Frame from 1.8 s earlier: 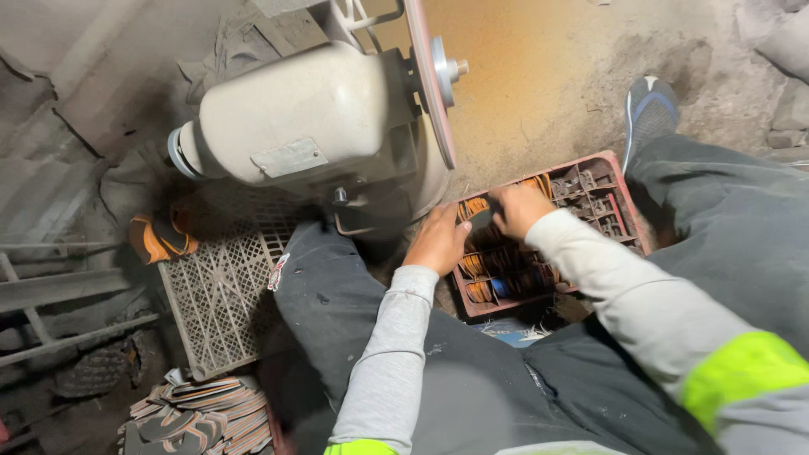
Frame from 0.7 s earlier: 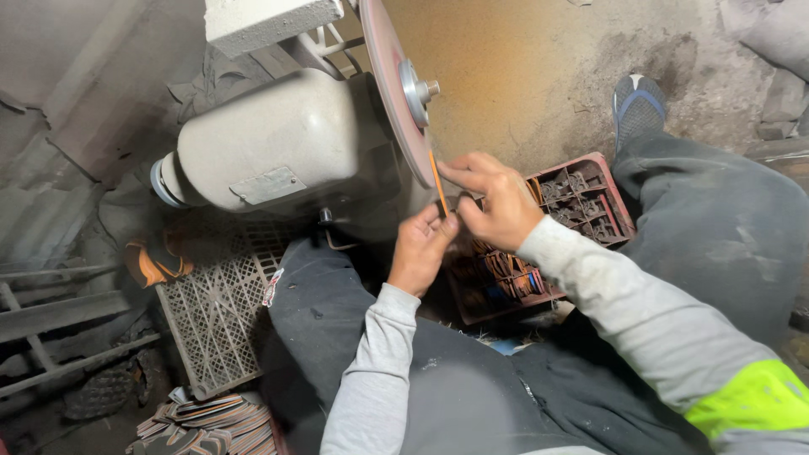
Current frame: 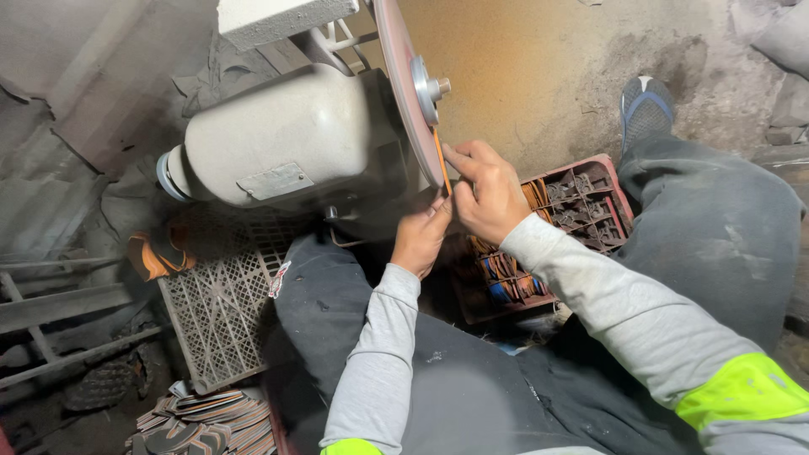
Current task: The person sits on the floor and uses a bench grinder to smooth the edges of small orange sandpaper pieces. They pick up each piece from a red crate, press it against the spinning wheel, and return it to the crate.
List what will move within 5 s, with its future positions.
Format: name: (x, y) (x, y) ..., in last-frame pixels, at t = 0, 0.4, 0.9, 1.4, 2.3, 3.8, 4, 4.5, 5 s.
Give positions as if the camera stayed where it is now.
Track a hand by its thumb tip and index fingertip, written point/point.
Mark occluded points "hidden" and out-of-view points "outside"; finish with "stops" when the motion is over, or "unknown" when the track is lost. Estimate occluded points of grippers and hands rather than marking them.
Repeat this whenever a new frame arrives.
curved orange and dark gray piece: (442, 162) (467, 200) (448, 160) (468, 204) (469, 210) (467, 196) (451, 170) (461, 207) (477, 200)
left hand: (453, 195)/(460, 197) (467, 240)/(454, 219) (459, 196)/(466, 184) (474, 241)/(467, 219) (477, 247)/(474, 233) (479, 229)/(474, 211) (459, 205)/(467, 182) (475, 238)/(461, 214) (475, 232)/(453, 219)
right hand: (465, 178)/(445, 144) (483, 211)/(473, 201) (474, 179)/(454, 146) (493, 216)/(468, 197) (491, 244)/(473, 210) (498, 200)/(474, 179) (472, 188)/(451, 159) (488, 227)/(469, 199) (497, 183)/(500, 172)

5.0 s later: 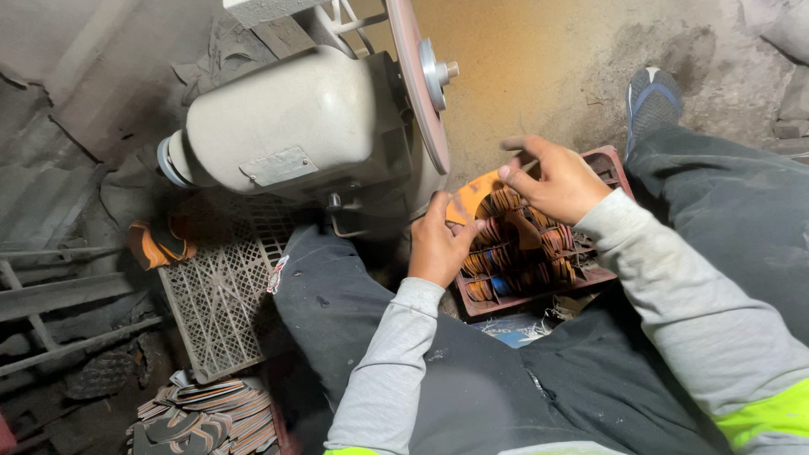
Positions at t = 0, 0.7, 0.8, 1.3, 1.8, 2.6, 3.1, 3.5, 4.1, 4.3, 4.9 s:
curved orange and dark gray piece: (482, 191) (509, 215) (510, 218) (520, 217) (513, 224) hidden hidden hidden hidden hidden hidden
stack of curved orange and dark gray pieces: hidden hidden hidden hidden hidden hidden hidden hidden (544, 244) (517, 228) (515, 237)
left hand: (479, 224)/(457, 210) (499, 243)/(490, 213) (492, 243)/(482, 216) (479, 229)/(466, 204) (482, 231)/(467, 207) (487, 237)/(476, 214) (493, 239)/(482, 214) (497, 244)/(487, 219) (553, 256)/(551, 207) (533, 239)/(524, 212) (531, 246)/(525, 218)
right hand: (504, 173)/(505, 162) (519, 216)/(514, 202) (519, 220)/(511, 209) (527, 231)/(539, 204) (516, 230)/(524, 214) (522, 207)/(523, 204) (565, 262)/(581, 252) (567, 260)/(569, 261) (550, 227)/(564, 238) (571, 253)/(587, 248) (561, 261)/(577, 255)

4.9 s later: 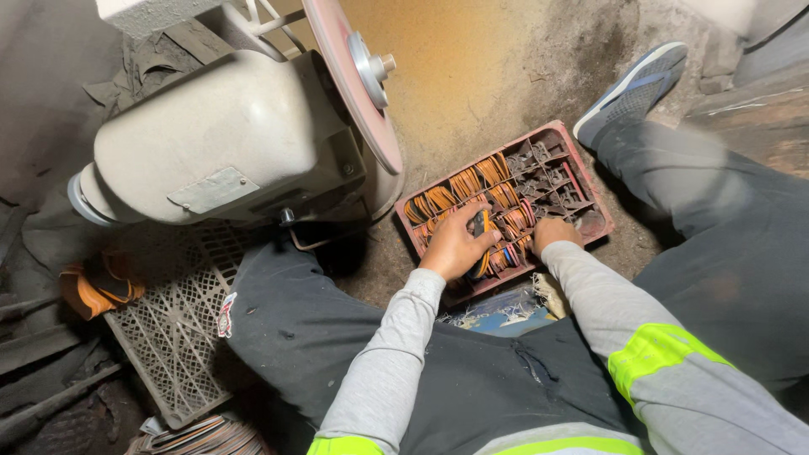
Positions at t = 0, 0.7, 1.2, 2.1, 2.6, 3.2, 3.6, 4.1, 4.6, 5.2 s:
stack of curved orange and dark gray pieces: (482, 229) (497, 233) (490, 231) (493, 240) (490, 243) (485, 242) (489, 241) (490, 240) (488, 239) (442, 240)
left hand: (498, 236)/(489, 209) (506, 241)/(504, 205) (497, 223)/(494, 195) (507, 243)/(500, 213) (505, 248)/(499, 217) (494, 247)/(491, 217) (498, 252)/(495, 223) (497, 251)/(492, 217) (490, 229)/(491, 198) (416, 215)/(427, 206)
right hand: (529, 244)/(543, 236) (509, 224)/(526, 225) (528, 229)/(532, 238) (518, 242)/(532, 235) (521, 252)/(540, 241) (532, 254)/(553, 241) (524, 249)/(542, 240) (521, 250)/(547, 241) (486, 211)/(504, 227) (430, 254)/(447, 231)

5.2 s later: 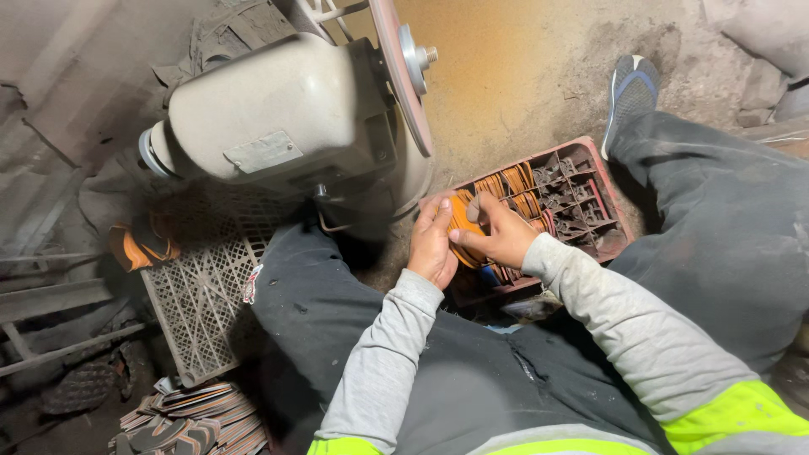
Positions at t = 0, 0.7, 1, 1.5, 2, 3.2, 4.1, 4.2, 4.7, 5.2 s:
stack of curved orange and dark gray pieces: (465, 227) (468, 205) (461, 218) (462, 223) (463, 222) (486, 224) stops
curved orange and dark gray piece: hidden hidden hidden hidden hidden (433, 133) (438, 148) (445, 167) (434, 133) (455, 168)
left hand: (442, 202)/(454, 195) (433, 189)/(426, 183) (446, 199)/(439, 188) (456, 206)/(447, 197) (457, 212)/(445, 202) (447, 174)/(445, 153) (457, 186)/(458, 165) (466, 205)/(459, 179) (446, 174)/(448, 165) (465, 206)/(448, 182)
right hand: (453, 237)/(471, 219) (465, 232)/(483, 201) (479, 232)/(478, 218) (470, 249)/(476, 217) (474, 240)/(479, 221) (455, 149)/(431, 110) (464, 166)/(437, 125) (476, 181)/(443, 145) (461, 149)/(435, 106) (481, 179)/(456, 144)

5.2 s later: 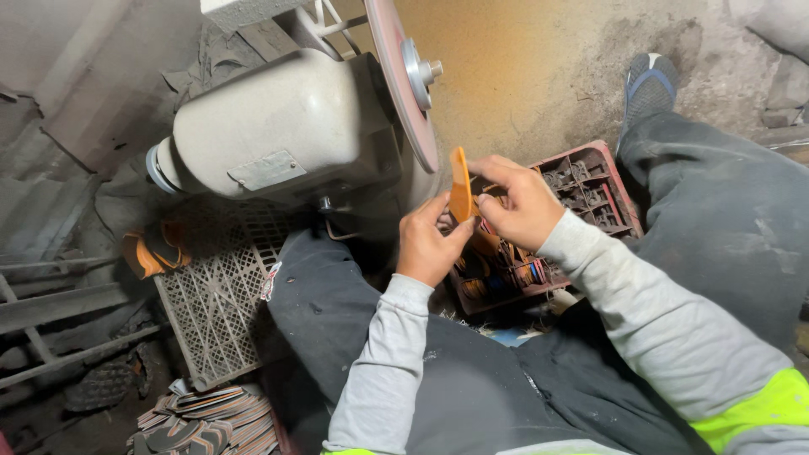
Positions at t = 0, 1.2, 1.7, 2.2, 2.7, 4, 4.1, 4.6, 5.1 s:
curved orange and dark gray piece: (460, 186) (438, 149) (469, 209) (471, 242) (464, 242) (445, 154) (441, 143) (455, 183) (466, 168)
left hand: (470, 223)/(454, 197) (447, 191)/(452, 182) (473, 232)/(445, 230) (476, 257)/(473, 270) (465, 255)/(461, 250) (462, 190)/(474, 184) (452, 181)/(466, 173) (466, 216)/(468, 212) (472, 199)/(473, 183)
right hand: (486, 200)/(460, 164) (462, 170)/(439, 131) (481, 225)/(478, 211) (480, 249)/(480, 239) (471, 245)/(474, 244) (470, 162)/(449, 139) (466, 163)/(442, 131) (477, 195)/(457, 174) (473, 168)/(476, 162)

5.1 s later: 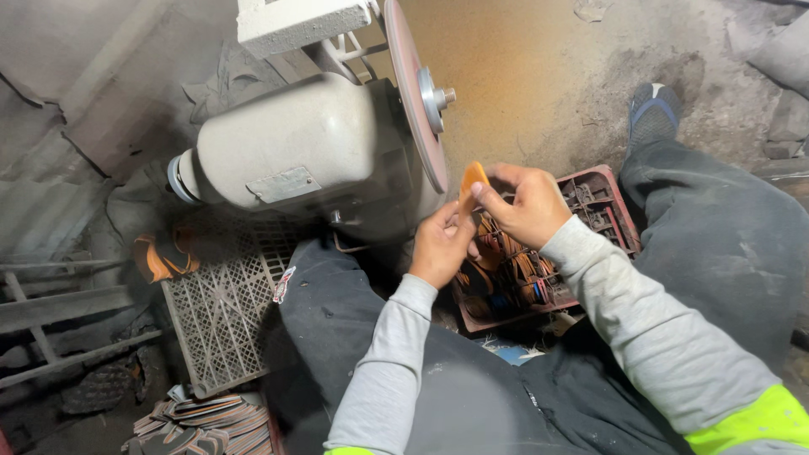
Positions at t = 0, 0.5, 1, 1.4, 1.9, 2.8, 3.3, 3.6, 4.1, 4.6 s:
curved orange and dark gray piece: (471, 187) (444, 163) (459, 186) (444, 170) (462, 188) (478, 195) (449, 172) (440, 162) (469, 217) (454, 179)
left hand: (477, 217)/(478, 201) (448, 198)/(460, 192) (469, 217)/(474, 209) (449, 208)/(462, 196) (469, 220)/(474, 209) (488, 242)/(464, 209) (462, 211)/(466, 196) (449, 198)/(460, 191) (475, 250)/(458, 219) (465, 217)/(464, 192)
right hand: (479, 188)/(481, 181) (467, 186)/(447, 152) (484, 204)/(461, 181) (465, 198)/(444, 159) (482, 206)/(465, 185) (488, 205)/(497, 193) (478, 198)/(455, 167) (465, 191)/(444, 152) (493, 230)/(476, 208) (479, 202)/(456, 162)

